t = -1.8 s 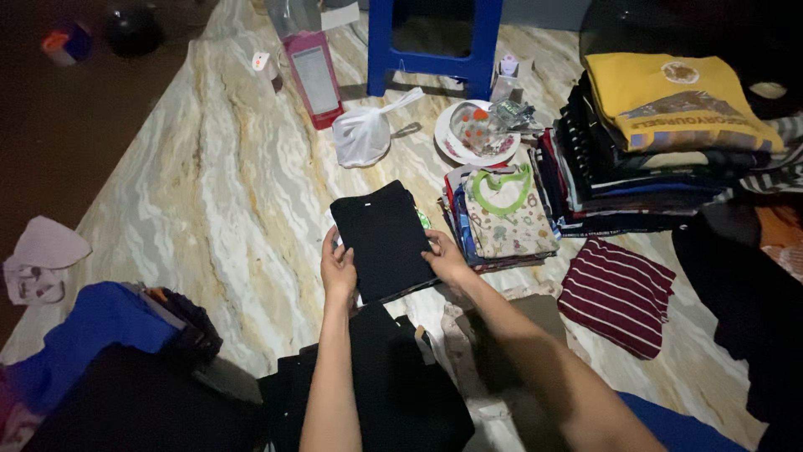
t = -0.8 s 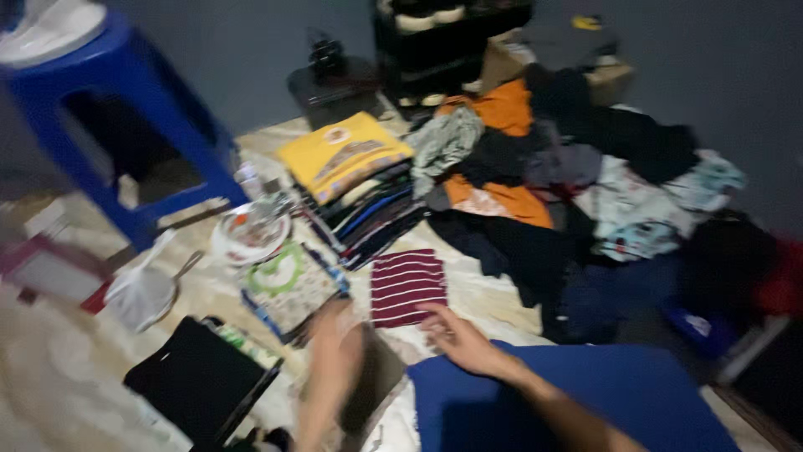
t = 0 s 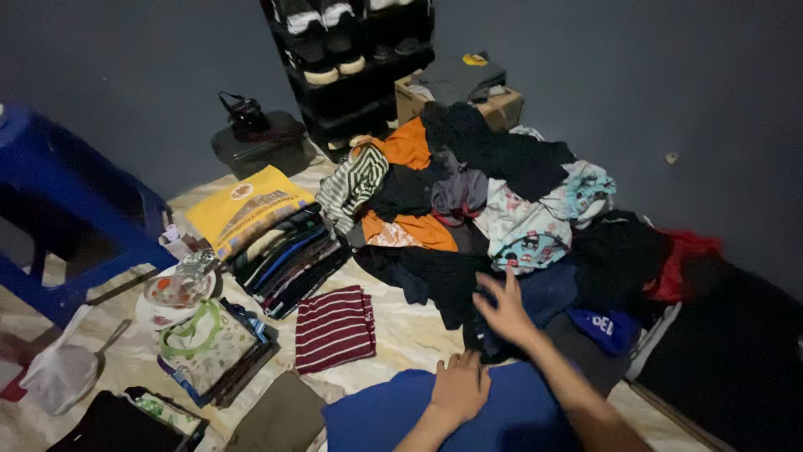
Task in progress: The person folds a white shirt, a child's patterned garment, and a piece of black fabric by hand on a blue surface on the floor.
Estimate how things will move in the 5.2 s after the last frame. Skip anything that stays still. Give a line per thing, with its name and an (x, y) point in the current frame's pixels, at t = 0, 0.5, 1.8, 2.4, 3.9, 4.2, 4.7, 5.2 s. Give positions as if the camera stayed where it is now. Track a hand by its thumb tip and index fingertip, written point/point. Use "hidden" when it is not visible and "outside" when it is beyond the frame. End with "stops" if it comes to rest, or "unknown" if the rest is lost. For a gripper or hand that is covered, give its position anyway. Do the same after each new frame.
light blue patterned child's shirt: (537, 220) (538, 231) (493, 386) (529, 355) (532, 289) (520, 270) (560, 300) (540, 328)
left hand: (486, 373)/(476, 356) (476, 352)/(467, 324) (407, 313)/(428, 327) (454, 301)/(458, 297) outside (531, 321)/(531, 310) (479, 278)/(487, 266) (468, 279)/(475, 267)
right hand: (478, 300)/(481, 279) (529, 286)/(517, 288) (562, 326)/(556, 306) (539, 282)/(535, 276) (494, 270)/(480, 260) (505, 270)/(491, 259) (578, 317)/(557, 303) (522, 368)/(497, 355)

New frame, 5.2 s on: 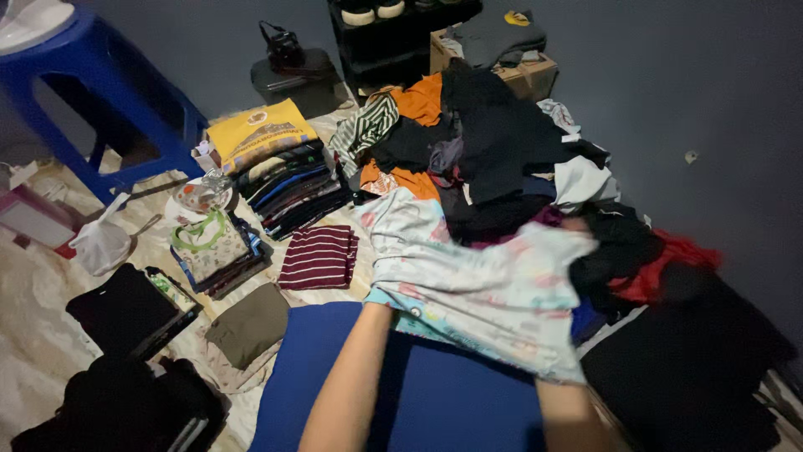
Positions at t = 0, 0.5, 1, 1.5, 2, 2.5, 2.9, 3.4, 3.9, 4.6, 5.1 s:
light blue patterned child's shirt: (477, 286) (474, 311) (489, 272) (453, 278) (425, 302) (433, 341) (437, 343) (448, 326) (417, 235) (393, 244) (387, 243)
left hand: (423, 232)/(436, 223) (412, 309)/(426, 294) (351, 224)/(367, 237) (289, 235)/(279, 228) (311, 206)/(308, 193) (355, 338)/(363, 319) (349, 358)/(345, 343) (346, 334)/(345, 322) (275, 214)/(244, 188) (274, 207)/(290, 190) (255, 194)/(276, 181)
right hand: (451, 316)/(434, 303) (593, 295)/(576, 302) (643, 256)/(621, 263) (652, 281)/(657, 263) (582, 234)/(571, 219) (482, 412)/(482, 398) (512, 429)/(514, 416) (552, 358)/(563, 348) (562, 244)/(558, 223) (520, 222)/(510, 205) (534, 199)/(523, 182)

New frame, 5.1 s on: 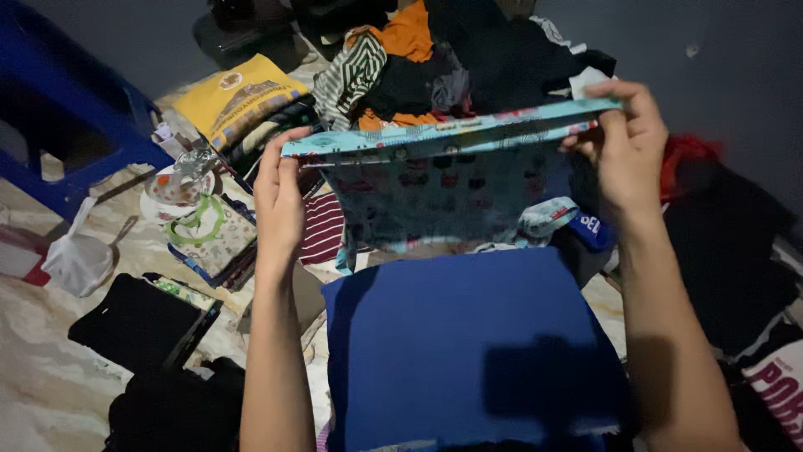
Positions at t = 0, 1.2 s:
light blue patterned child's shirt: (449, 182) (514, 191)
left hand: (289, 155)/(309, 136) (405, 211)/(412, 181)
right hand: (605, 105)/(593, 88) (605, 116)/(597, 114)

